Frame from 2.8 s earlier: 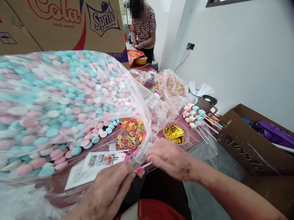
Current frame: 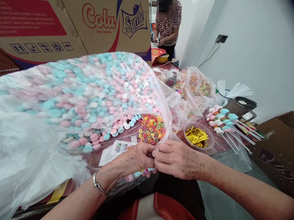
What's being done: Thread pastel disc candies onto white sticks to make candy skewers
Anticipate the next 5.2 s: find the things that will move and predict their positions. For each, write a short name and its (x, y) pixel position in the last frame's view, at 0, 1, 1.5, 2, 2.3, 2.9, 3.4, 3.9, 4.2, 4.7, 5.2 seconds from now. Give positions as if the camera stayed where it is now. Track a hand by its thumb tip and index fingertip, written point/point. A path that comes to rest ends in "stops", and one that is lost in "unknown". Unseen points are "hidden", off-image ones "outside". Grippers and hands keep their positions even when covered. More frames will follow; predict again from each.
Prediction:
wrapped pastel candy skewer: (142, 173) (136, 136) hidden hidden hidden hidden hidden hidden hidden hidden hidden
pastel candy skewer: hidden hidden hidden hidden hidden hidden hidden hidden (229, 112) (231, 106) (172, 139)
printed clear candy wrapper: (124, 147) (124, 147) (124, 147) (124, 147) (135, 151) (137, 151) (140, 159) (152, 156) (156, 154) (137, 152) (131, 157)
left hand: (157, 168)/(163, 167) (132, 146)/(141, 161) unknown
right hand: (159, 168)/(159, 167) (143, 142)/(144, 148) (131, 176)/(133, 182) (138, 184)/(142, 191) (143, 186)/(147, 193) (152, 150)/(151, 144) (153, 149)/(151, 153) (163, 140)/(167, 152) (237, 118)/(239, 114) (251, 125)/(245, 124) (200, 142)/(195, 140)

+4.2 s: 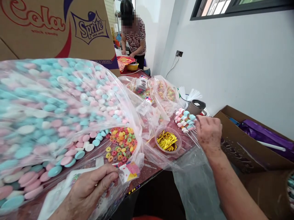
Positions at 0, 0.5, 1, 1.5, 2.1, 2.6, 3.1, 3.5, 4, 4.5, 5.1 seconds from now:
pastel candy skewer: (188, 116) (188, 112) (140, 156) (139, 164) (141, 157) (140, 162) (136, 176) (131, 170) (133, 168) (131, 163) (127, 176)
printed clear candy wrapper: (113, 189) (92, 192) (82, 203) (86, 205) (87, 203) (85, 203) (86, 204) (84, 201) (84, 202) (86, 202) (85, 209)
left hand: (116, 176)/(120, 182) (105, 173)/(107, 180) (100, 176)/(99, 192) (106, 179)/(101, 196) (103, 179)/(99, 195) (102, 177)/(100, 196) (104, 179)/(99, 195) (102, 176)/(102, 192) (101, 178)/(99, 193) (105, 179)/(104, 185) (106, 186)/(107, 193)
right hand: (194, 121)/(195, 117) (202, 126)/(200, 126) (166, 152)/(161, 152) (166, 158)/(160, 158) (166, 149)/(161, 151) (166, 154)/(161, 156) (163, 159)/(158, 161) (159, 159)/(156, 166) (161, 159)/(157, 164) (160, 159)/(155, 163) (158, 163)/(152, 169)

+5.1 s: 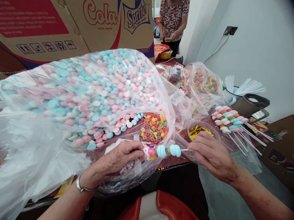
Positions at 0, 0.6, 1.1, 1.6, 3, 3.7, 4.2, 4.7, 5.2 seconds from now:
pastel candy skewer: (162, 151) (156, 164) (151, 174) (148, 168) (139, 168) (135, 145) (129, 149) (141, 154) (146, 157)
printed clear candy wrapper: (133, 162) (139, 177) (148, 178) (147, 170) (138, 170) (134, 147) (129, 152) (141, 156) (145, 160)
gold twist tie: hidden hidden hidden hidden hidden hidden hidden (202, 123) (153, 138)
left hand: (144, 153)/(144, 158) (164, 174)/(161, 169) (168, 155)/(165, 162) unknown
right hand: (194, 149)/(188, 153) (181, 155)/(181, 160) (172, 148)/(167, 143) (159, 146)/(161, 140) (161, 154)/(152, 147) (186, 129)/(180, 130) (201, 128)/(199, 131) (200, 121)/(197, 123) (156, 140)/(154, 146)

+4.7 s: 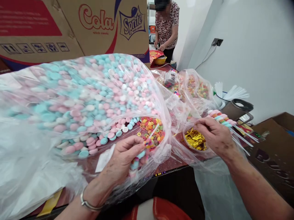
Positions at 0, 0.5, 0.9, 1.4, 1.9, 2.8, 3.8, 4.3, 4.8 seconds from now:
pastel candy skewer: (137, 161) (141, 164) (146, 169) (140, 162) (133, 167) (127, 116) outside hidden hidden
printed clear candy wrapper: (136, 163) (140, 167) (145, 172) (139, 166) (131, 169) (125, 114) outside hidden hidden
printed clear candy wrapper: (113, 156) (113, 156) (113, 156) (113, 156) (113, 156) (113, 156) (113, 156) (126, 160) (123, 158)
gold twist tie: (195, 127) (148, 143) (156, 151) (146, 143) (143, 140) (136, 132) hidden hidden hidden
left hand: (146, 145)/(143, 147) (148, 145)/(146, 145) (154, 151)/(150, 156) (147, 143)/(144, 144) (148, 159)/(150, 160) (108, 121)/(130, 125) unknown
right hand: (194, 125)/(191, 127) (152, 145)/(150, 151) (151, 141)/(152, 146) (151, 144)/(149, 152) (148, 158)/(145, 156) (139, 130)/(140, 136) (148, 148)/(148, 151) (146, 150)/(146, 155) (142, 147)/(146, 135)

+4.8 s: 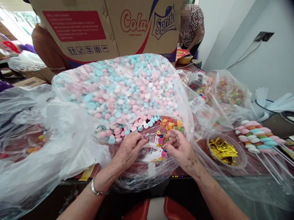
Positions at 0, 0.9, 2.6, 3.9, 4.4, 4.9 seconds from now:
pastel candy skewer: hidden hidden hidden (169, 143) (160, 144) (159, 144)
printed clear candy wrapper: (151, 150) (161, 150) (149, 149) (145, 155) (146, 149) (146, 149)
left hand: (145, 139)/(142, 147) (159, 144)/(154, 148) (152, 139)/(149, 147) (157, 155)/(154, 158) (160, 156)/(159, 151) (159, 155)/(160, 148)
right hand: (164, 144)/(168, 133) (168, 138)/(174, 150) unknown

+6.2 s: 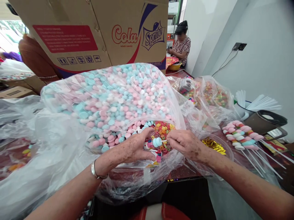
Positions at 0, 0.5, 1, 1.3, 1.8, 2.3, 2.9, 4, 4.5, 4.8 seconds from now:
pastel candy skewer: (149, 145) (150, 148) (147, 146) (145, 144) (147, 162) (146, 164) hidden (158, 155) (154, 155) (150, 158)
printed clear candy wrapper: (146, 147) (150, 149) (146, 148) (144, 146) (146, 165) (144, 167) hidden (157, 157) (153, 159) (148, 161)
gold twist tie: hidden hidden hidden hidden hidden hidden hidden (182, 130) (161, 137) hidden
left hand: (156, 159)/(156, 135) (165, 158)/(163, 150) (155, 131)/(152, 141) (152, 126)/(150, 136) (159, 145)/(157, 148) (165, 148)/(160, 160) (165, 156)/(167, 158) (166, 142)/(161, 144) (163, 138)/(159, 140) (166, 149)/(165, 149)
right hand: (169, 139)/(170, 146) (159, 143)/(164, 147) (160, 127)/(164, 132) (151, 133)/(154, 130) (158, 147)/(157, 139) (166, 141)/(161, 142) (168, 153)/(172, 159) (191, 135)/(185, 136) (166, 139)/(164, 147) (162, 148)/(158, 146)

